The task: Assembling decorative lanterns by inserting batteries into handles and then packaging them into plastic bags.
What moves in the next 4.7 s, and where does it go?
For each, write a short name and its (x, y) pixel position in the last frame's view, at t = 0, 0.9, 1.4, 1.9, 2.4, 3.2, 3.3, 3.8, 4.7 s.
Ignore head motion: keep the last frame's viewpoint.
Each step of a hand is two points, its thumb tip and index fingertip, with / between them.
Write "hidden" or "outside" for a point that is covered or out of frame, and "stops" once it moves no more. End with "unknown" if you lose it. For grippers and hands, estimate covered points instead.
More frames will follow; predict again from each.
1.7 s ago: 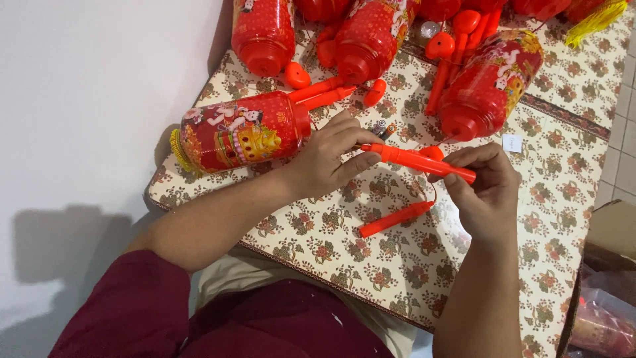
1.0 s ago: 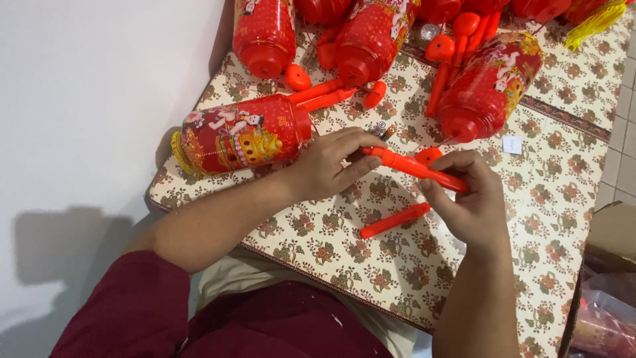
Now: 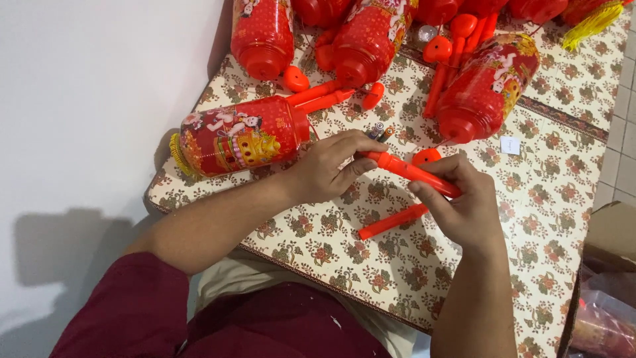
right hand: (413, 183)/(424, 172) (411, 181)/(421, 175) (412, 179)/(419, 175) (414, 174)/(415, 167) (415, 176)/(416, 168) (407, 179)/(420, 163) (409, 177)/(419, 165) (407, 181)/(420, 162) (407, 179)/(397, 178)

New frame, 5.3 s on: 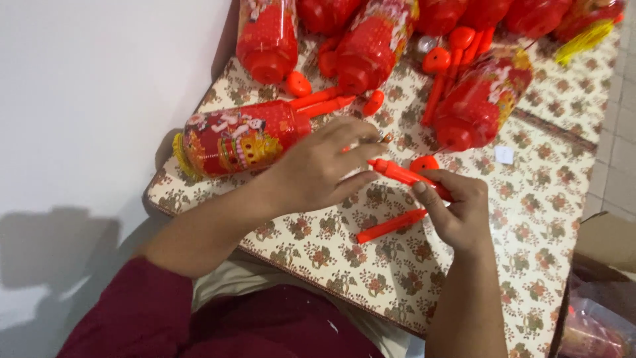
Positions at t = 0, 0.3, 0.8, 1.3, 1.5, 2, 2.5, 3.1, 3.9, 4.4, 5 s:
red decorated lantern with yellow tassel: (242, 139) (242, 139) (243, 143) (281, 167) (287, 168) (285, 167) (289, 168) (284, 175) (261, 163) (250, 178) (250, 178)
orange-red lantern handle: (409, 178) (413, 173) (401, 178) (388, 167) (367, 178) (373, 184) (331, 171) (329, 167) (310, 161) (297, 157) (297, 157)
orange-red lantern handle: (392, 226) (392, 226) (392, 226) (392, 226) (392, 226) (392, 226) (392, 226) (392, 226) (402, 196) (414, 165) (413, 152)
left hand: (377, 174)/(385, 151) (296, 186)/(312, 106) (291, 176)/(317, 123) (297, 224)/(346, 224) (291, 220)/(347, 228) (323, 206)/(321, 177) (322, 222)/(321, 168) (300, 251)/(347, 171) (312, 223)/(337, 161) (348, 228)/(370, 191) (368, 226)/(378, 202)
right hand: (416, 181)/(409, 179) (423, 179)/(417, 177) (410, 186)/(405, 176) (397, 184)/(390, 187) (374, 193)/(376, 186) (380, 176)/(369, 194) (327, 155)/(323, 157) (373, 178)/(353, 159) (401, 206)/(401, 190) (408, 175)/(417, 163) (415, 174)/(432, 163)

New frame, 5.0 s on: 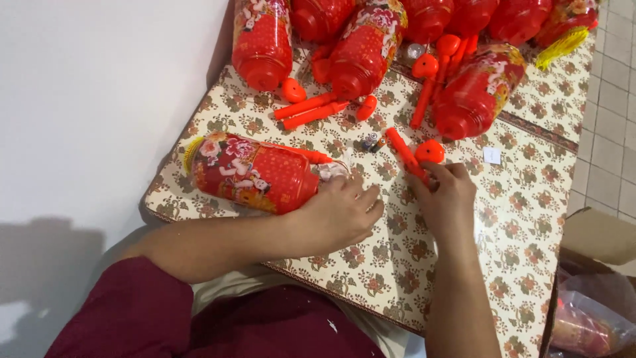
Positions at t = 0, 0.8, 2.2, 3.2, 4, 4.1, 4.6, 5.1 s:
orange-red lantern handle: (406, 155) (388, 149) stops
clear plastic bag: hidden hidden hidden hidden outside outside outside (430, 340)
left hand: (365, 228)/(374, 204) (393, 265)/(400, 253) outside (401, 349)/(394, 344) outside outside outside (441, 253)/(414, 246)
right hand: (409, 177)/(424, 166) (412, 217)/(421, 185) outside/(542, 354) outside outside outside outside (470, 306)/(540, 295)

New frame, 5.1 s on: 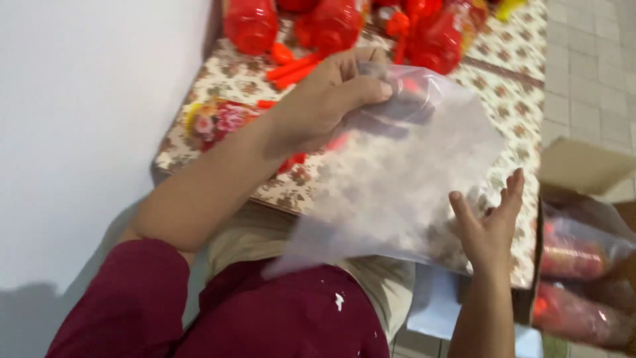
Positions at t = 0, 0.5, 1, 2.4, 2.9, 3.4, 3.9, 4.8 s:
red decorated lantern with yellow tassel: (238, 129) (238, 129) (238, 129) (238, 129) (236, 129) (243, 137) (244, 142) (244, 150)
orange-red lantern handle: (268, 104) (268, 104) (268, 104) (268, 104) (273, 94) (279, 95) (281, 102) (283, 90)
clear plastic bag: (397, 174) (320, 124) (325, 150) (431, 169) (434, 176) (431, 173) (434, 181) (419, 157)
left hand: (391, 91)/(367, 90) (330, 47)/(305, 31) (310, 27)/(302, 11) (311, 123)/(320, 90) (226, 144)/(255, 67) (243, 137)/(261, 102) (243, 148)/(264, 116) (231, 141)/(259, 118)
right hand: (457, 196)/(520, 173) (415, 157)/(474, 120) (408, 122)/(420, 97) (357, 163)/(357, 144) (357, 155)/(365, 153) (371, 150)/(376, 147) (364, 152)/(373, 154) (381, 117)/(382, 118)

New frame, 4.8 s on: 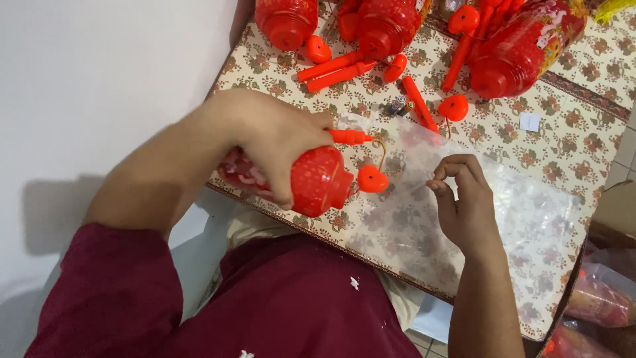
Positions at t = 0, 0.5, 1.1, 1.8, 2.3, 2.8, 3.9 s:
red decorated lantern with yellow tassel: (283, 175) (338, 190) (338, 175) (348, 178) (358, 183) (366, 194) (404, 217)
orange-red lantern handle: (340, 136) (384, 151) (378, 150) (378, 150) (375, 151) hidden (357, 160)
clear plastic bag: (462, 219) (448, 216) (424, 210) (424, 211) (425, 215) (420, 211) (426, 203)
left hand: (282, 205)/(311, 169) (337, 225)/(358, 171) (296, 201)/(320, 121) (308, 207)/(321, 134) (321, 221)/(333, 141) (338, 229)/(348, 132) (343, 179)/(360, 122)
right hand: (436, 178)/(436, 179) (390, 183)/(399, 183) (502, 208)/(534, 188) (446, 211)/(453, 183) (346, 211)/(365, 162) (373, 181)/(382, 144) (474, 155)/(453, 158)

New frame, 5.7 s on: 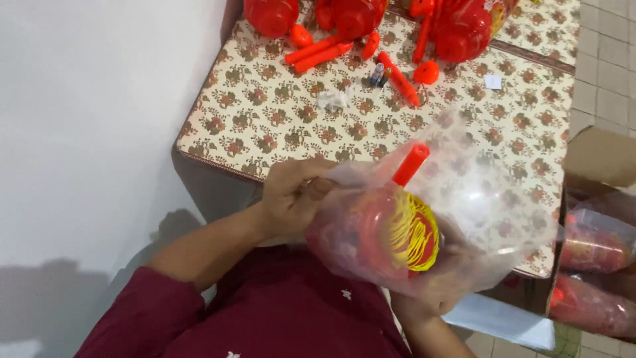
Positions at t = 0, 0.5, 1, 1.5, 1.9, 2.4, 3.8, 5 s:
red decorated lantern with yellow tassel: (373, 234) (341, 225) (337, 224) (338, 231) (340, 231) (346, 230) (386, 85) (389, 76)
orange-red lantern handle: (407, 169) (374, 181) (373, 180) (376, 191) (386, 203) (389, 198) (424, 34) (424, 13)
clear plastic bag: (427, 209) (389, 181) (386, 180) (371, 193) (359, 212) (358, 221) (390, 85) (395, 67)
left hand: (326, 185)/(346, 177) (317, 145)/(325, 160) (315, 142)/(324, 152) (329, 174)/(313, 201) (328, 180)/(312, 202) (332, 185)/(333, 191) (344, 7)/(346, 18) (343, 2)/(347, 2)
right hand: (446, 217)/(461, 234) (447, 228)/(437, 236) (418, 208)/(410, 227) (410, 205)/(403, 244) (411, 219)/(423, 235) (412, 244)/(413, 208) (438, 59)/(431, 52) (464, 66)/(448, 84)

